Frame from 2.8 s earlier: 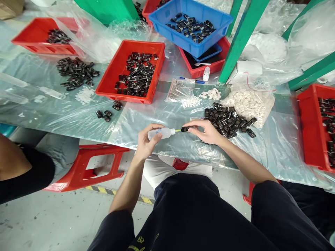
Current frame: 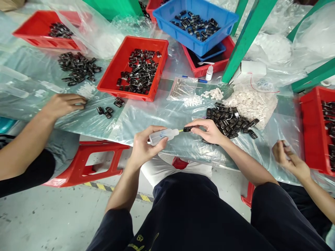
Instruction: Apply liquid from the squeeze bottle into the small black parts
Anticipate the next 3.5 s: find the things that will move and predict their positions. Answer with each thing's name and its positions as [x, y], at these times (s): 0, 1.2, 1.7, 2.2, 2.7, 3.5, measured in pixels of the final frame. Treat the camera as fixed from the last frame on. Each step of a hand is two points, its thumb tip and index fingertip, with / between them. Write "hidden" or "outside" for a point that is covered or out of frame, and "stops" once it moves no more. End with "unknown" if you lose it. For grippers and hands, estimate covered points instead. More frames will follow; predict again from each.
translucent squeeze bottle with yellow tip: [163, 137] [157, 134] [157, 126] [160, 127] [165, 127] [161, 128]
small black plastic part: [188, 129] [188, 126] [196, 113] [207, 106] stops
left hand: [167, 137]/[166, 131] [162, 135]/[161, 127] [164, 134]/[156, 122] [166, 133]/[158, 125] stops
right hand: [190, 129]/[185, 129] [190, 127]/[185, 124] [196, 117]/[194, 113] [206, 110]/[205, 107] [207, 109]/[207, 107] [208, 108]/[209, 107]

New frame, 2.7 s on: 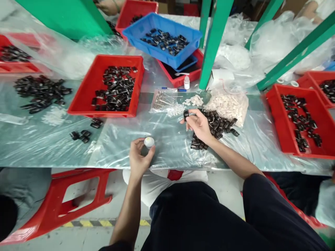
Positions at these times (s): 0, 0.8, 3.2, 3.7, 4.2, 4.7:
small black plastic part: [186, 114] [187, 115] [175, 132] [176, 133] [173, 133] [176, 135]
left hand: [154, 148]/[144, 142] [152, 148]/[141, 142] [174, 136]/[171, 133] [174, 137]/[170, 136] unknown
right hand: [186, 120]/[186, 116] [186, 119]/[188, 116] [179, 133]/[175, 130] [179, 135]/[174, 132] [179, 134]/[173, 131] [178, 135]/[174, 134]

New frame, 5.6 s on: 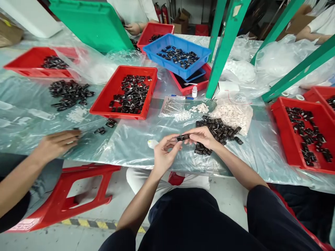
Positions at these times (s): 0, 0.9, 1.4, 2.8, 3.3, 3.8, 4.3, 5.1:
small black plastic part: [183, 137] [99, 138] [103, 136] stops
small black plastic part: hidden hidden hidden [186, 134] [187, 143] [189, 134] [183, 132] [181, 138]
left hand: [182, 142]/[179, 135] [107, 138]/[98, 138] [108, 141]/[99, 137] [139, 135]/[139, 134] [157, 150]/[152, 142] [157, 145]/[157, 140] [154, 142]/[154, 138] [153, 139]/[157, 137]
right hand: [189, 137]/[181, 137] [199, 124]/[196, 126] [201, 132]/[200, 129] [183, 136]/[183, 136] [182, 142]/[188, 147] [186, 137]/[187, 133] [182, 136]/[183, 133] [182, 141]/[181, 139]

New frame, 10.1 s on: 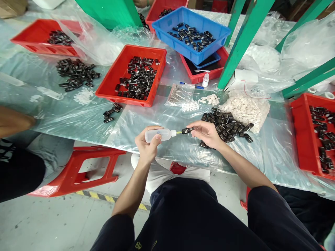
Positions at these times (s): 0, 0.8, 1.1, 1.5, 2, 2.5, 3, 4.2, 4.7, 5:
small black plastic part: [187, 130] [192, 123] [193, 120] [193, 120] [193, 120] [189, 121] [192, 122] [192, 126] stops
left hand: [158, 134]/[161, 131] [167, 137]/[158, 129] [163, 142]/[156, 135] [187, 136]/[191, 133] [188, 134]/[190, 132] [188, 130]/[191, 124] [189, 132]/[187, 127] [187, 129]/[185, 130] [189, 130]/[185, 128] [188, 130]/[185, 131]
right hand: [191, 132]/[186, 129] [191, 126]/[194, 122] [193, 124]/[195, 120] [193, 123]/[194, 118] [193, 123]/[193, 119] [191, 124]/[189, 119] [192, 125]/[191, 120] [195, 128]/[191, 124] [194, 130]/[190, 127] [194, 129]/[191, 127]

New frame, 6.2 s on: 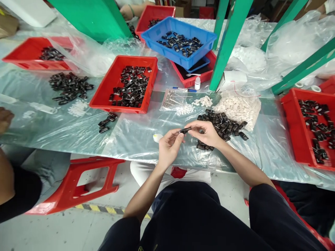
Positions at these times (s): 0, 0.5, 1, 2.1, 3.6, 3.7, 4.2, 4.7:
translucent squeeze bottle with yellow tip: [158, 138] [158, 138] [158, 138] [160, 137] [157, 141] [157, 142] [158, 144] [159, 145]
small black plastic part: [185, 130] [120, 134] [98, 132] hidden hidden hidden hidden hidden
small black plastic part: hidden hidden hidden [192, 122] [185, 130] [185, 130] [184, 133] [184, 136]
left hand: [183, 132]/[183, 130] [119, 139]/[119, 139] [101, 131]/[98, 130] [164, 141]/[160, 133] [157, 138]/[159, 136] [158, 139]/[159, 137] [162, 141]/[162, 138] [165, 142]/[163, 139]
right hand: [188, 131]/[184, 128] [202, 132]/[198, 133] [197, 130]/[199, 131] [189, 125]/[187, 121] [184, 132]/[181, 130] [184, 132]/[180, 131] [183, 134]/[179, 133] [183, 138]/[179, 136]

